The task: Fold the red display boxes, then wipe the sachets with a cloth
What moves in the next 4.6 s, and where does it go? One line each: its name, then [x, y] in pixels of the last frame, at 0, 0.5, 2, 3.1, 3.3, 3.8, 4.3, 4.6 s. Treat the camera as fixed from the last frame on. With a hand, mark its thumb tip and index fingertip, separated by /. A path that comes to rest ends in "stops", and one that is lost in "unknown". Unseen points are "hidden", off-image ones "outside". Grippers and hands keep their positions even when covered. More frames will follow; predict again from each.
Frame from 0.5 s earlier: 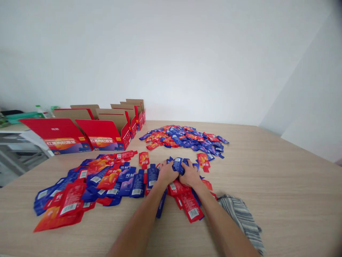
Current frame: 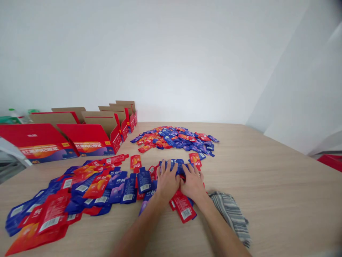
bunch of red and blue sachets: [177, 183] [178, 173] stops
grey striped cloth: [231, 216] [234, 217] [165, 181] [176, 177] [164, 190] [179, 189] [166, 183] [162, 186]
blue sachet: [144, 181] [144, 181] [145, 173] [161, 182] [156, 173] [154, 176] [150, 184] [153, 177]
left hand: [177, 176]/[178, 165] [211, 198]/[213, 194] [146, 177]/[140, 168] [156, 172]/[160, 164] [154, 169]/[156, 162] [153, 167]/[153, 161] [150, 167]/[160, 169] [153, 168]/[155, 167]
right hand: [182, 179]/[183, 165] [214, 204]/[214, 190] [163, 167]/[160, 162] [164, 172]/[161, 167] [158, 180]/[152, 177] [169, 166]/[167, 163] [159, 176]/[155, 169] [158, 180]/[152, 176]

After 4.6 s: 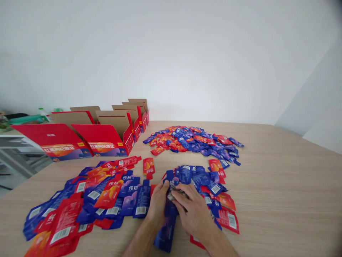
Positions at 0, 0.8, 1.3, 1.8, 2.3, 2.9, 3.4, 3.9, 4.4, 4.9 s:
grey striped cloth: [176, 193] [178, 195] [181, 194] [182, 192] [179, 196] [172, 194] [188, 200] [176, 195] [183, 190] [176, 199]
blue sachet: [171, 194] [144, 182] [138, 191] [138, 191] [138, 191] [138, 191] [138, 191] [138, 191] [138, 191] hidden
blue sachet: [166, 231] [166, 231] [164, 235] [163, 234] [165, 194] [163, 196] [164, 197] [163, 203] [173, 201] [135, 180]
left hand: [171, 182]/[173, 180] [144, 179]/[143, 169] [167, 205]/[165, 199] [169, 201]/[168, 201] [165, 181]/[168, 179] [166, 181]/[168, 177] [167, 185]/[166, 181] [166, 183]/[177, 183] [172, 186]/[178, 180] [148, 180]/[143, 168]
right hand: [177, 200]/[170, 194] [178, 195]/[173, 190] [180, 193]/[175, 188] [181, 191]/[177, 186] [177, 194]/[174, 188] [174, 201]/[166, 196] [186, 187]/[183, 181] [176, 200]/[170, 191] [182, 193]/[177, 184] [175, 199]/[170, 192]

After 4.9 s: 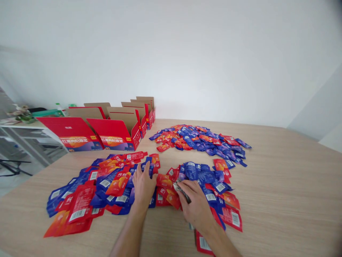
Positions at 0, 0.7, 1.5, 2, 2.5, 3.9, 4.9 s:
grey striped cloth: [182, 191] [186, 189] [189, 183] [192, 182] [183, 191] [189, 193] [192, 189]
red sachet: [164, 182] [168, 182] [179, 193] [180, 192] [174, 183] [155, 177] [155, 177]
red sachet: [173, 198] [173, 198] hidden hidden hidden [176, 195] [180, 190]
left hand: [155, 173]/[150, 162] [168, 186]/[169, 180] [180, 186]/[184, 177] [182, 191]/[185, 178] [173, 175]/[173, 174] [171, 197]/[177, 191] [180, 192]/[185, 180]
right hand: [181, 191]/[176, 184] [185, 187]/[180, 181] [188, 186]/[182, 179] [192, 184]/[187, 176] [183, 194]/[177, 186] [188, 184]/[185, 177] [191, 182]/[187, 175]

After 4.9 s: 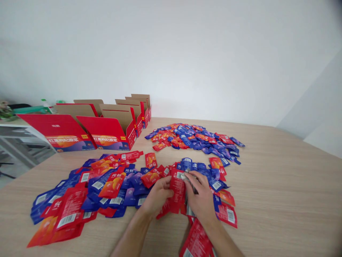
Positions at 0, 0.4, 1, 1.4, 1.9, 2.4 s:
grey striped cloth: [190, 189] [186, 196] [176, 190] [179, 187] [186, 184] [186, 187]
red sachet: [177, 191] [172, 183] [172, 175] [179, 179] [177, 197] [143, 169]
left hand: [178, 192]/[182, 180] [171, 181]/[173, 182] [168, 176]/[167, 167] [165, 173]/[179, 171] [180, 195]/[184, 178] [143, 172]/[144, 165]
right hand: [189, 182]/[185, 174] [186, 185]/[182, 178] [178, 197]/[169, 192] [181, 192]/[172, 185] [186, 183]/[181, 177] [185, 185]/[181, 178]

